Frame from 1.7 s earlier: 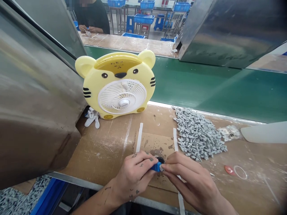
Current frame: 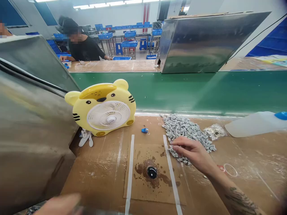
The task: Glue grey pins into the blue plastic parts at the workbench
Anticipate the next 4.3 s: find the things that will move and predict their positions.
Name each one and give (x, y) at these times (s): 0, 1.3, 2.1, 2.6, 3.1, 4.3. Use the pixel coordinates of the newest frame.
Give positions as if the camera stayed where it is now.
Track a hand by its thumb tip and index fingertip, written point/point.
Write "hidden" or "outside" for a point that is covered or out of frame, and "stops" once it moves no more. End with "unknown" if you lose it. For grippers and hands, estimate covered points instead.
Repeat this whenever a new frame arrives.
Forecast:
blue plastic part: hidden hidden hidden (124, 190) (137, 172) (144, 139)
small grey pin: (170, 147) (154, 176) (156, 175) (154, 172) (147, 175) (148, 139)
right hand: (172, 146)/(170, 146) (156, 176)/(158, 180) (158, 175)/(159, 177) (159, 173)/(160, 175) (150, 174)/(150, 179) (167, 137)/(166, 136)

